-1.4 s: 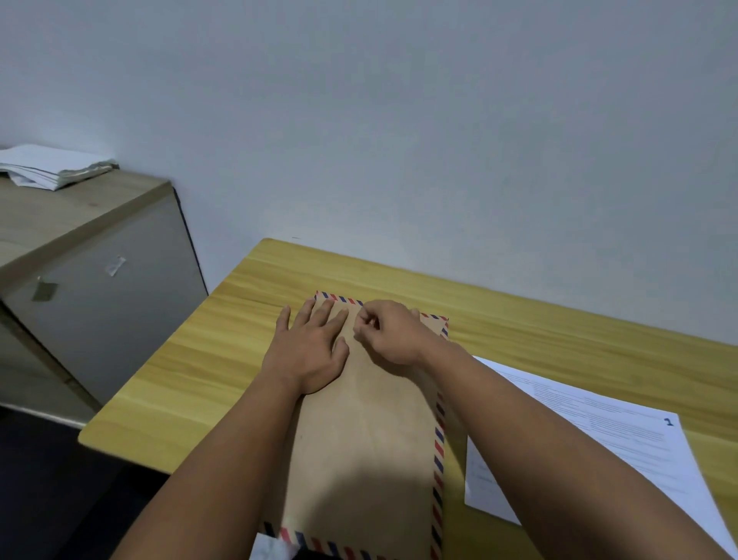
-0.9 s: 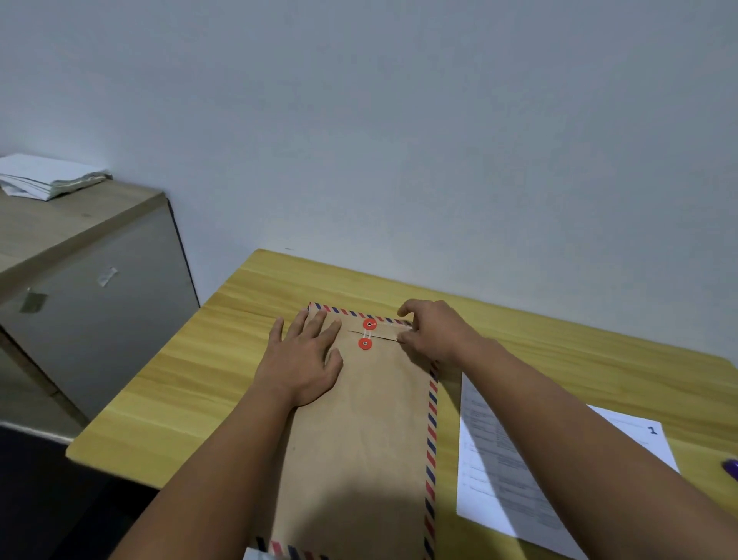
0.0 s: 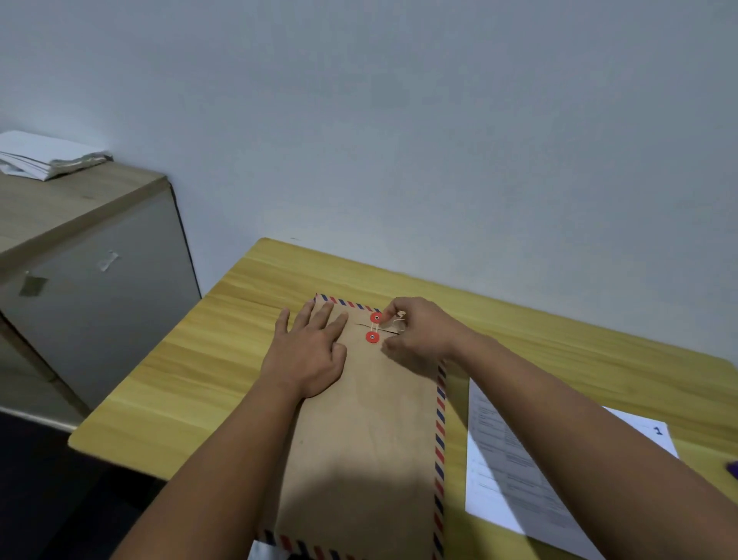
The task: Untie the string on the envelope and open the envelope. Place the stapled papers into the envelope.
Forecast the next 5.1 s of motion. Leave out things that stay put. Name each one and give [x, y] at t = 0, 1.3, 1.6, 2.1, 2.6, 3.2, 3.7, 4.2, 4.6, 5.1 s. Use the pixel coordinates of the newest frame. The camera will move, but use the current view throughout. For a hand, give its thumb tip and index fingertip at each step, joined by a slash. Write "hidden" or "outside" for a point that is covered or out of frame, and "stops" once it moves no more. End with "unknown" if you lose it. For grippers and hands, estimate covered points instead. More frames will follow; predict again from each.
brown airmail envelope: [361, 421] [362, 424] [363, 425] [366, 420] [364, 418] [319, 345] [340, 367] [331, 356] [325, 339] [319, 338]
stapled printed papers: [548, 479] [548, 479] [548, 479] [548, 479] [548, 479] [548, 479] [548, 479] [548, 479] [548, 479] outside
left hand: [338, 340]/[344, 309] [337, 341]/[344, 311] [335, 341]/[344, 311] [328, 343]/[335, 325] [340, 335]/[346, 298] [457, 350]/[412, 313] [459, 392]/[442, 334] [422, 384]/[431, 341] [409, 391]/[414, 341] [407, 393]/[412, 342]
right hand: [385, 344]/[384, 327] [384, 285]/[383, 291] [371, 356]/[372, 360] [430, 260]/[421, 260] [387, 313]/[382, 311] [455, 340]/[450, 347] [476, 380]/[470, 382] [473, 376]/[466, 359] [596, 410]/[617, 390] [613, 453]/[659, 448]

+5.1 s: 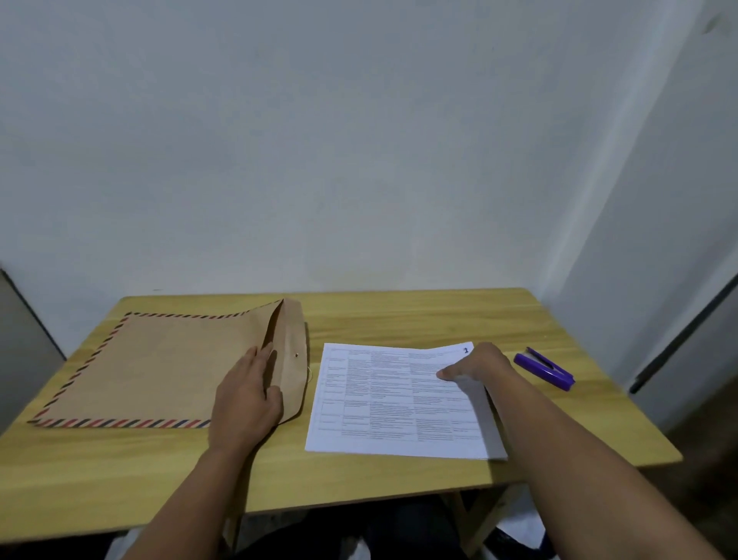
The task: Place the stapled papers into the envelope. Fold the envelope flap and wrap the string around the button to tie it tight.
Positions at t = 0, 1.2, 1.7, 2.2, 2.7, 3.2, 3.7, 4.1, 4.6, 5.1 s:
brown airmail envelope: [173, 367] [169, 369] [165, 370] [194, 364] [201, 364] [213, 368] [218, 372] [222, 372] [329, 414] [339, 429]
stapled printed papers: [401, 398] [366, 346] [340, 361] [335, 355] [330, 361] [320, 353] [316, 349] [313, 345] hidden hidden
left hand: [269, 388]/[265, 345] [266, 385]/[270, 350] [265, 382]/[272, 355] [287, 362]/[292, 338] [295, 367]/[297, 345] [305, 365]/[307, 342] [302, 367]/[307, 333] [309, 368]/[311, 333] [340, 366]/[327, 329] [319, 363]/[285, 331]
right hand: [431, 377]/[469, 363] [431, 291]/[427, 269] [395, 339]/[395, 300] [376, 331]/[382, 290] [366, 357]/[350, 325] [332, 362]/[323, 344] [316, 362]/[300, 354] [338, 364]/[354, 342] [408, 323]/[393, 326] [344, 355]/[346, 345]

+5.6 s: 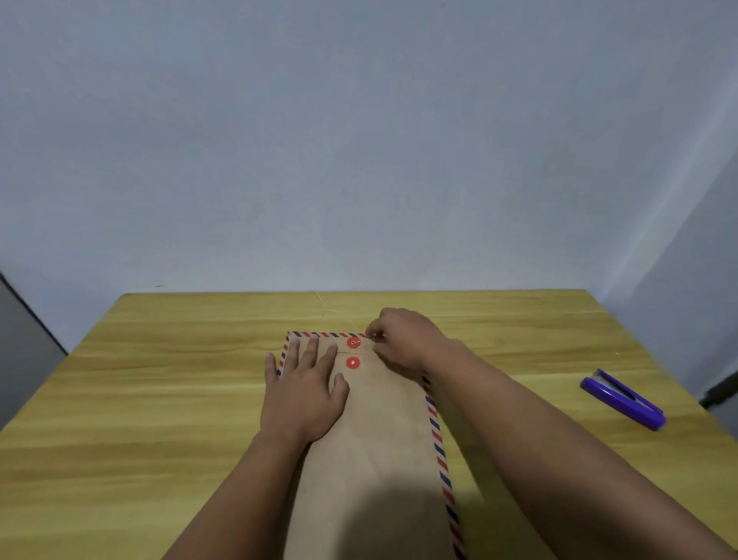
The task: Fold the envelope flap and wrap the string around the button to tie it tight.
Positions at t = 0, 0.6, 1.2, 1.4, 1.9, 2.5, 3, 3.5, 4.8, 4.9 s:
left hand: [340, 374]/[333, 341] [339, 373]/[331, 340] [339, 373]/[331, 340] [339, 372]/[331, 339] [338, 372]/[331, 342] [338, 374]/[331, 345] [319, 371]/[324, 347] [318, 373]/[316, 355] [318, 369]/[315, 348] [318, 368]/[315, 347]
right hand: [377, 342]/[367, 336] [371, 347]/[376, 342] [375, 317]/[364, 314] [397, 305]/[394, 307] [442, 248]/[440, 260] [392, 361]/[389, 371] [369, 371]/[369, 373] [340, 344]/[342, 350] [369, 373]/[374, 378] [361, 376]/[375, 385]

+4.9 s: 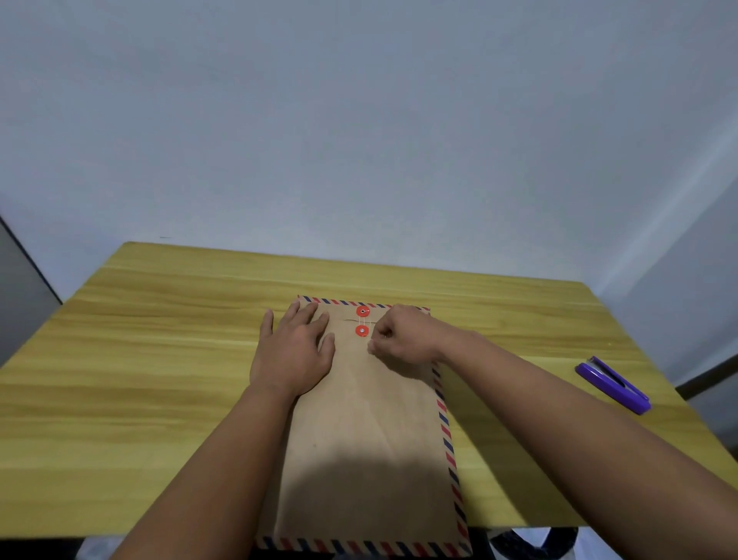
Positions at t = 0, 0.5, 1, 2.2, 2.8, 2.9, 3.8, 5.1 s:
right hand: [371, 343]/[383, 353] [354, 367]/[365, 375] [334, 309]/[336, 329] [405, 285]/[402, 294] [379, 311]/[385, 318] [379, 321]/[383, 322] [371, 300]/[373, 307] [354, 325]/[353, 333]

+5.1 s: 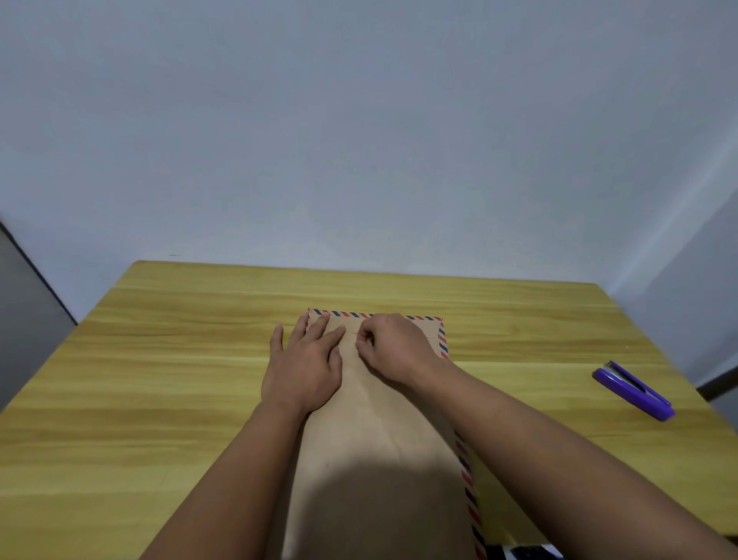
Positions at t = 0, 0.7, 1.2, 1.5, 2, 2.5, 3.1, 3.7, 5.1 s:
right hand: [363, 337]/[363, 345] [398, 355]/[396, 360] [375, 359]/[375, 363] [366, 361]/[369, 363] [405, 338]/[408, 343] [392, 308]/[393, 314] [358, 317]/[364, 322] [389, 348]/[378, 342] [399, 360]/[389, 365]

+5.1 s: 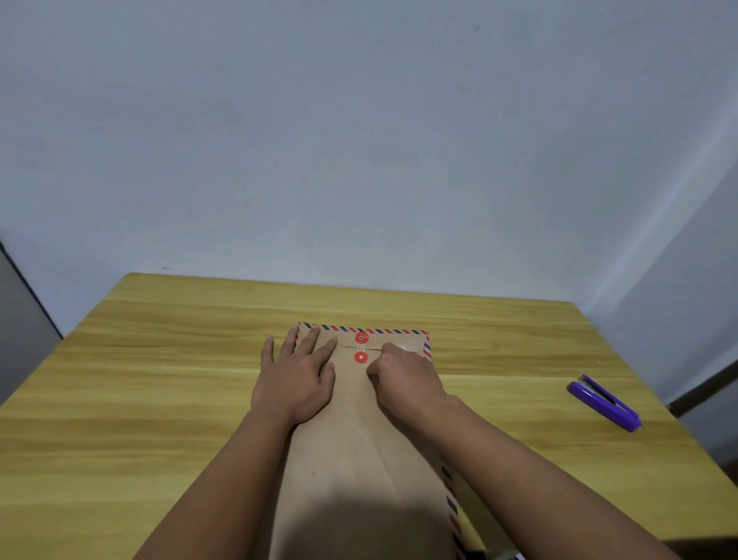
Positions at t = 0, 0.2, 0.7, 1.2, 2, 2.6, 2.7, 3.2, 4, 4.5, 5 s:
brown airmail envelope: [363, 439] [363, 437] [362, 427] [364, 427] [363, 434] [363, 432] [362, 432] [363, 431] [387, 440] [420, 379] [430, 319]
left hand: [329, 362]/[333, 334] [329, 362]/[332, 334] [330, 362]/[333, 334] [330, 362]/[333, 334] [330, 362]/[334, 334] [331, 363]/[334, 335] [331, 363]/[334, 335] [332, 361]/[331, 331] [375, 370]/[356, 338] [440, 338]/[455, 325] [373, 263]/[372, 243]
right hand: [385, 372]/[375, 378] [403, 358]/[393, 362] [377, 338]/[379, 341] [377, 338]/[381, 342] [369, 332]/[368, 340] [364, 326]/[362, 332] [359, 325]/[358, 332] [382, 334]/[384, 332] [447, 379]/[461, 383] [462, 244]/[472, 266] [496, 314]/[515, 281]

